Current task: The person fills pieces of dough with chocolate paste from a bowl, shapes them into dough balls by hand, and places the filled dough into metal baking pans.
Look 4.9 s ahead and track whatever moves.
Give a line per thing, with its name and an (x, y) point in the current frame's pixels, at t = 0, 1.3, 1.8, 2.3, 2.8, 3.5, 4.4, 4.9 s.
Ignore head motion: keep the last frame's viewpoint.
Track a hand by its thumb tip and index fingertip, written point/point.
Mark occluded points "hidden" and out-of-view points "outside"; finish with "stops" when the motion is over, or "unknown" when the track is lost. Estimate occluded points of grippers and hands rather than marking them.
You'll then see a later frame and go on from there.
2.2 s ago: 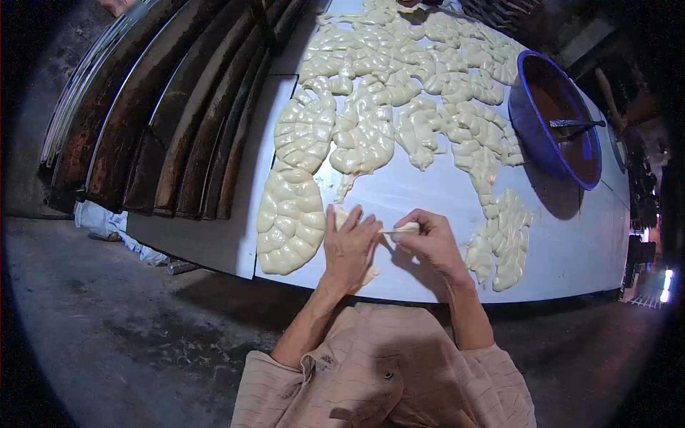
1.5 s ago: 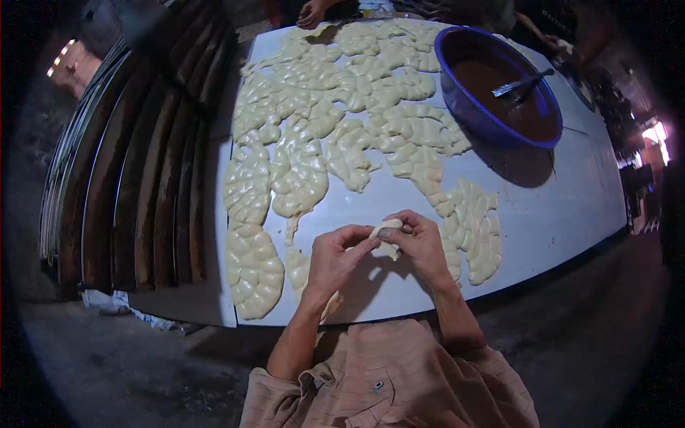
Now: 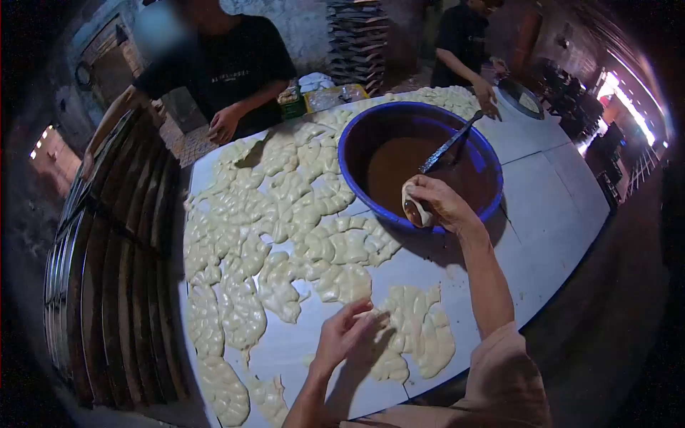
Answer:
small pale dough piece: (415, 205) (308, 325) (314, 331) (307, 342) (310, 359) stops
small pale dough piece: hidden hidden hidden hidden hidden (270, 400) (281, 414) (302, 371)
left hand: (369, 317)/(366, 301) (283, 325)/(293, 320) (291, 343)/(298, 329) (280, 339)/(296, 336) (224, 375)/(219, 363) (277, 407)/(248, 378) (277, 403)/(267, 388) (301, 386)/(296, 367)
right hand: (408, 192)/(405, 198) (298, 350)/(294, 330) (293, 343)/(302, 334) (294, 360)/(292, 348) (291, 377)/(287, 362) (267, 405)/(270, 392) (277, 415)/(277, 404) (307, 375)/(306, 361)

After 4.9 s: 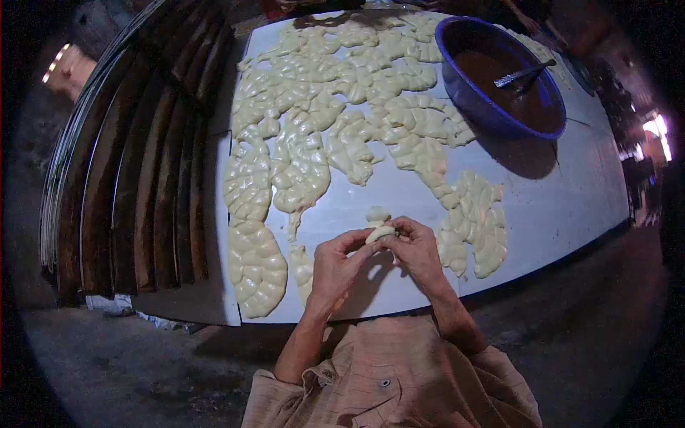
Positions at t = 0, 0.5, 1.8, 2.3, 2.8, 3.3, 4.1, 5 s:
small pale dough piece: (380, 234) (463, 209) (467, 146) (412, 173) (407, 191) (401, 210) (392, 225) (380, 230)
left hand: (380, 250)/(372, 229) (479, 228)/(456, 170) (450, 146)/(461, 149) (412, 181)/(406, 171) (402, 182)/(404, 181) (409, 207)/(410, 200) (285, 247)/(278, 233) (304, 275)/(279, 257)
right hand: (383, 241)/(383, 224) (468, 211)/(462, 194) (476, 122)/(472, 121) (419, 188)/(419, 171) (413, 204)/(416, 177) (409, 195)/(412, 200) (407, 225)/(401, 217) (299, 259)/(302, 249)

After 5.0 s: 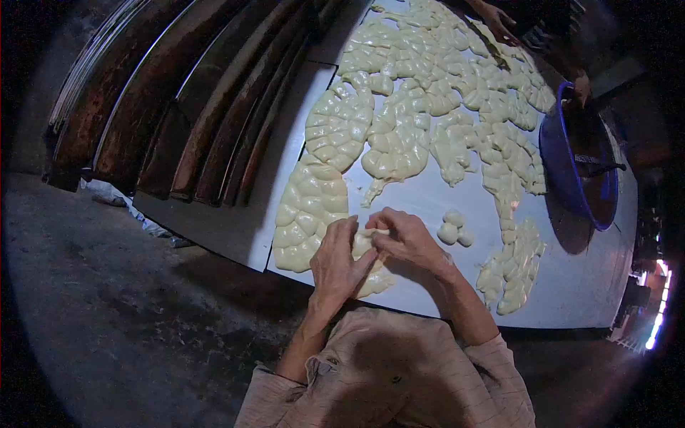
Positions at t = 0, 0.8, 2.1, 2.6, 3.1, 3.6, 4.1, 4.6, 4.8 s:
small pale dough piece: (370, 238) (392, 236) (517, 253) (595, 202) (571, 196) (585, 185) (572, 200) (538, 207) (534, 204)
left hand: (373, 249)/(354, 220) (387, 252)/(383, 226) (545, 253)/(535, 211) (531, 246)/(528, 207) (506, 236)/(506, 222) (517, 240)/(517, 226) (563, 198)/(565, 202) (527, 192)/(523, 189) (523, 193)/(518, 188)
right hand: (377, 231)/(383, 222) (389, 246)/(388, 232) (521, 245)/(520, 230) (600, 202)/(598, 197) (567, 195)/(566, 197) (586, 175)/(579, 177) (588, 187)/(583, 182) (538, 223)/(550, 201) (530, 220)/(542, 203)

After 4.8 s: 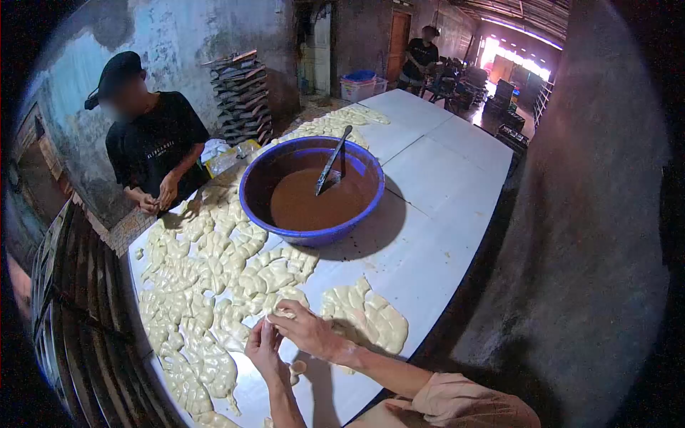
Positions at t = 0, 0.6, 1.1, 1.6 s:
small pale dough piece: (278, 318) (281, 335) (282, 344) (288, 346)
left hand: (265, 324)/(265, 319) (268, 330)/(271, 326) (273, 335)/(277, 333) (280, 345)/(282, 338)
right hand: (284, 332)/(273, 317) (282, 334)/(279, 328) (289, 347)/(284, 337) (286, 341)/(286, 332)

